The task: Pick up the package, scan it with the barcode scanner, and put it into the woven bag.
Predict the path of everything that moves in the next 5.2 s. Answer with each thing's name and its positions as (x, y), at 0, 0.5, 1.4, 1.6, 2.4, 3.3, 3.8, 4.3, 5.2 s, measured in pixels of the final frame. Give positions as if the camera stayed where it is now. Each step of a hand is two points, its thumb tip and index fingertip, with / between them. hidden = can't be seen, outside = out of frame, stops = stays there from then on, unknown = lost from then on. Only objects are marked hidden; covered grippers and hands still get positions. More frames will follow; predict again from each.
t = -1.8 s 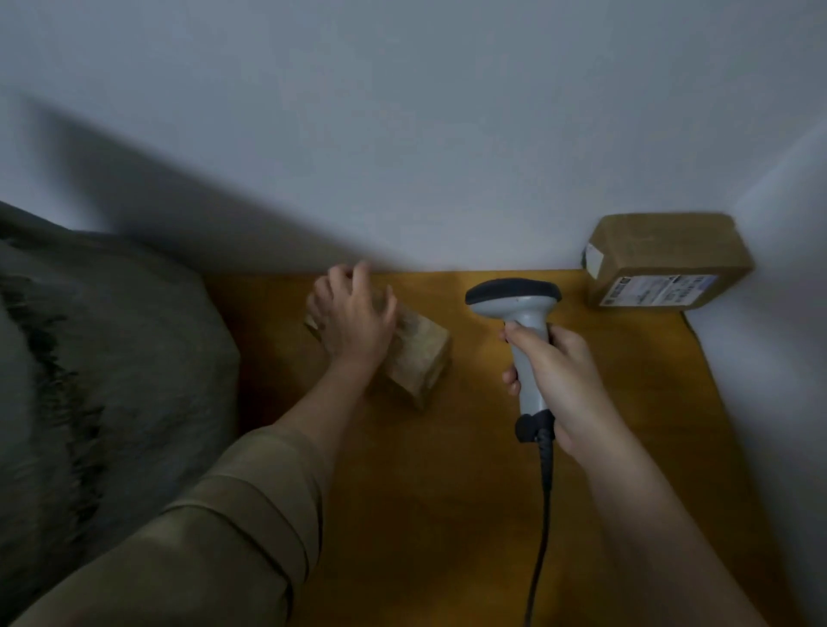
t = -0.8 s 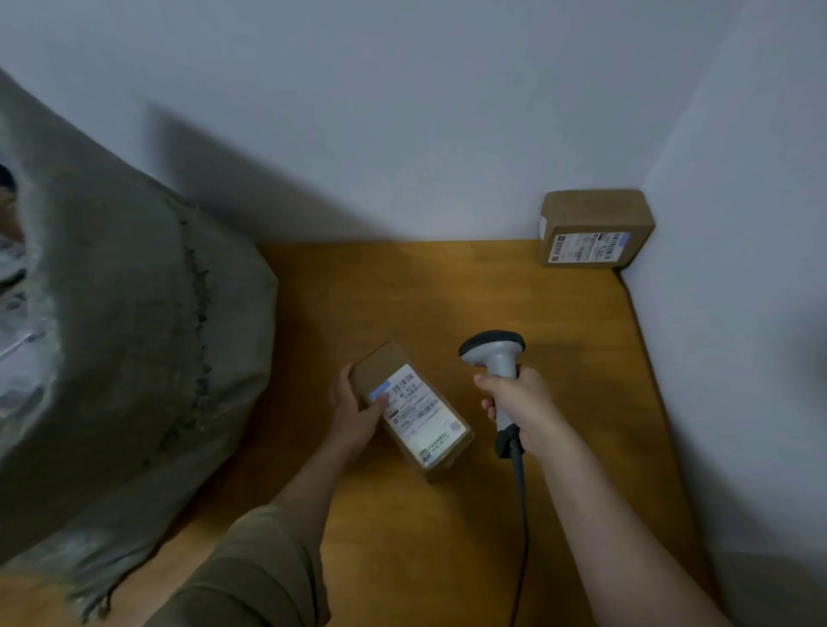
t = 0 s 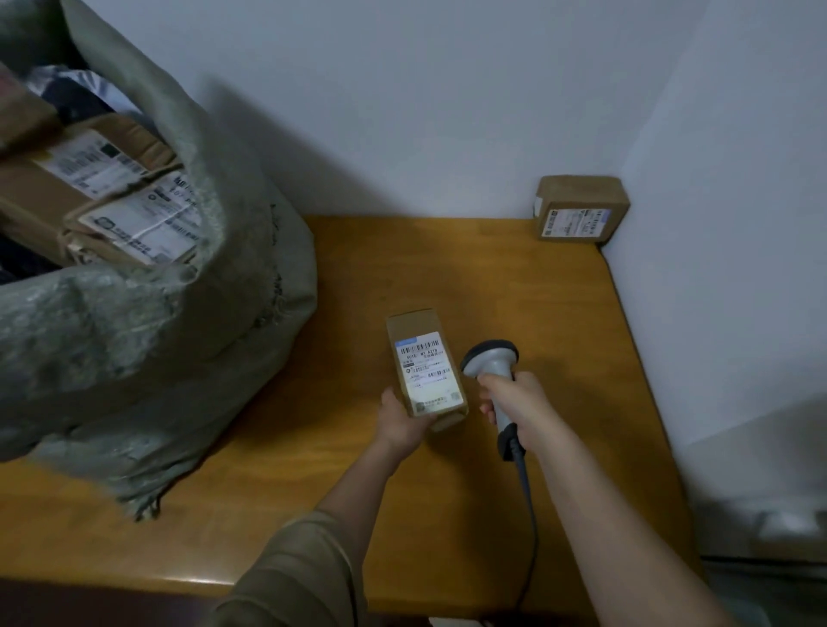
gray handheld barcode scanner: (498, 384) (507, 361) (582, 329) (589, 321) (624, 294) (650, 199) (363, 32) (93, 39) (637, 74)
narrow cardboard box with white label: (426, 368) (423, 379) (422, 378) (422, 378) (422, 378) (439, 304) outside (95, 113) (108, 167)
left hand: (435, 416)/(392, 390) (429, 467)/(428, 409) (419, 490)/(432, 424) (417, 492)/(433, 427) (426, 445)/(430, 410) (475, 337)/(404, 305) (185, 69)/outside outside (459, 130)/(458, 117)
right hand: (477, 378)/(484, 384) (493, 336)/(498, 354) (556, 280)/(552, 308) (564, 273)/(555, 302) (594, 234)/(575, 277) (619, 165)/(603, 205) (296, 23)/(321, 33) (30, 42)/(51, 45) (591, 69)/(601, 72)

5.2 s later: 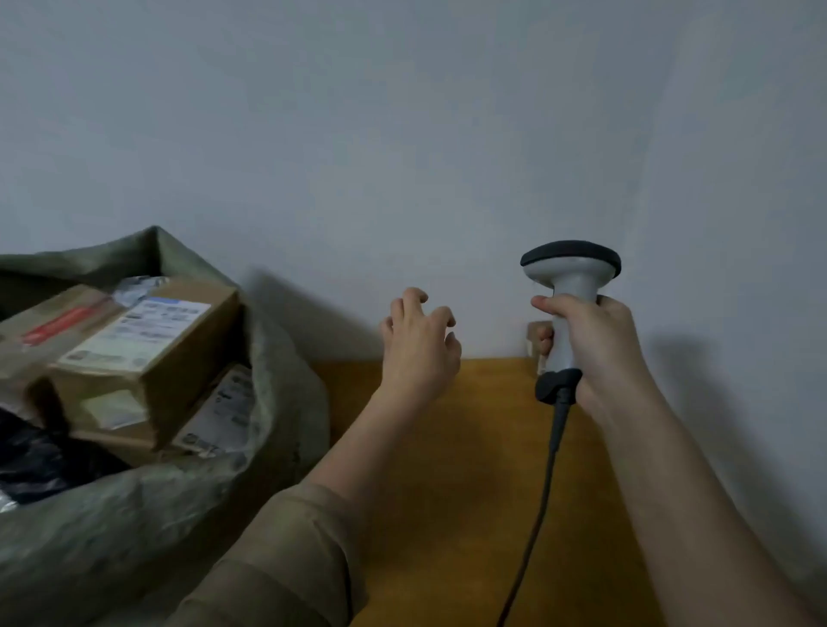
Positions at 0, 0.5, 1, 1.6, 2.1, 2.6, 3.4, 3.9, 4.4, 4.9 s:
gray handheld barcode scanner: (571, 304) (637, 341) (617, 376) (613, 391) (549, 447) (548, 500) (503, 527) (553, 561) (588, 566) (608, 541)
wide cardboard box with white label: (539, 341) (539, 341) (575, 343) (538, 398) (460, 475) (466, 481) (443, 538) (443, 544) (443, 544) (444, 536)
left hand: (449, 328)/(448, 315) (538, 362)/(536, 343) (561, 357)/(545, 322) (523, 434)/(499, 398) (430, 472)/(412, 452) (457, 525)/(421, 458) outside/(461, 567) outside/(464, 581) outside/(460, 571) (443, 584)/(406, 571)
right hand: (538, 301)/(546, 300) (615, 331)/(617, 334) (601, 370)/(603, 369) (595, 384)/(600, 384) (532, 444)/(536, 442) (529, 497)/(534, 493) (491, 503)/(490, 529) (532, 519)/(527, 569) (567, 520)/(556, 564) (590, 500)/(577, 542)

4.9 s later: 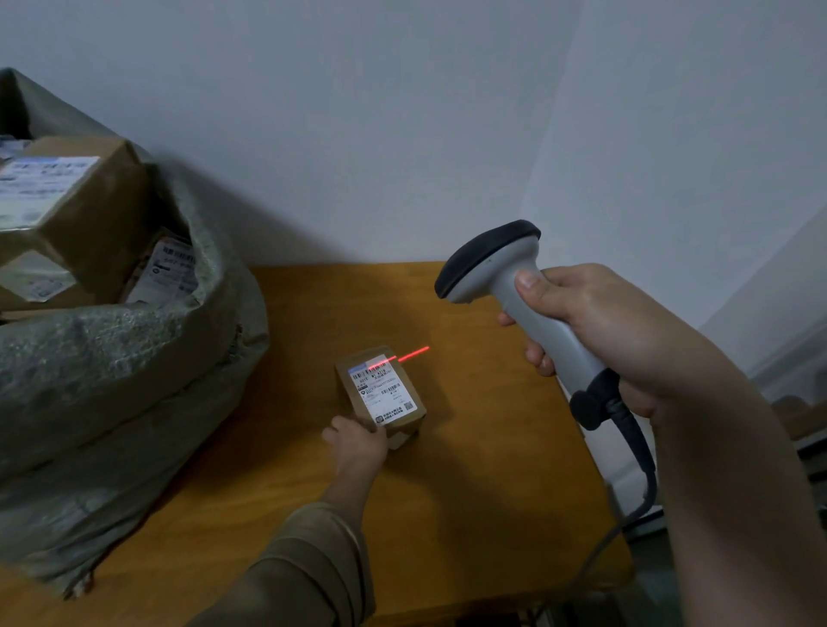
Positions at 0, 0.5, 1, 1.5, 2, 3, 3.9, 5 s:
gray handheld barcode scanner: (521, 304) (480, 316) (420, 380) (402, 311) (137, 252) (190, 298) (36, 92) (229, 174)
wide cardboard box with white label: (381, 394) (381, 395) (370, 394) (318, 247) outside outside stops
green woven bag: (116, 356) (116, 356) (116, 356) (116, 356) (116, 356) (111, 371) (49, 321) (131, 331)
left hand: (381, 427)/(348, 424) (379, 401)/(345, 423) (376, 399)/(352, 410) (308, 308)/(245, 238) outside outside outside outside
right hand: (510, 271)/(498, 314) (450, 313)/(451, 318) (399, 391)/(399, 391) (360, 311)/(367, 306) (69, 268)/(117, 244) (126, 281)/(213, 301) (5, 121)/(32, 78) (217, 196)/(225, 191)

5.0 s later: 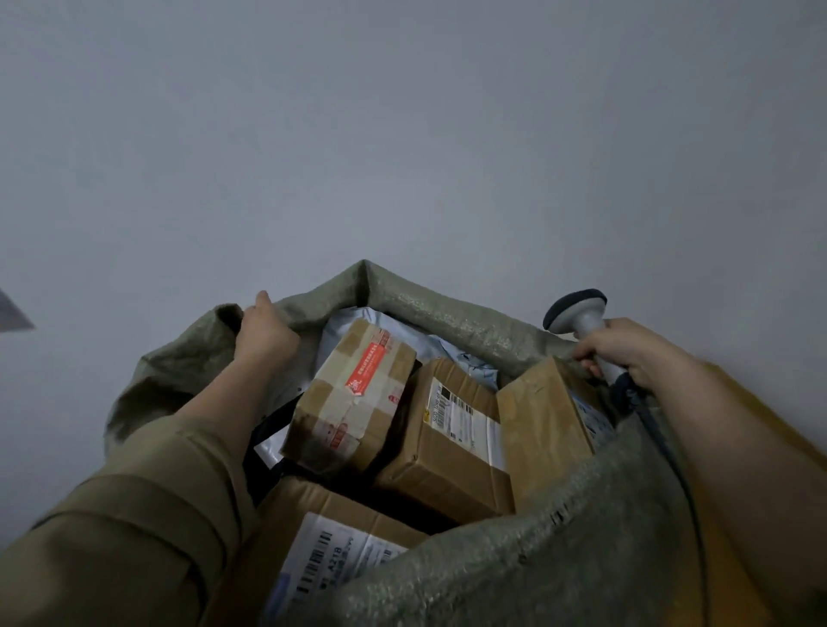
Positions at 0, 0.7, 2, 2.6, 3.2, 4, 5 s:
gray handheld barcode scanner: (591, 335) (564, 281) (787, 605) outside outside outside outside
green woven bag: (413, 485) (421, 469) (408, 488) (388, 473) (369, 472) stops
left hand: (280, 335)/(260, 296) (241, 277)/(255, 294) outside outside outside outside outside
right hand: (582, 357)/(579, 349) (536, 295)/(550, 284) (729, 594)/(727, 581) outside outside outside outside/(816, 607)

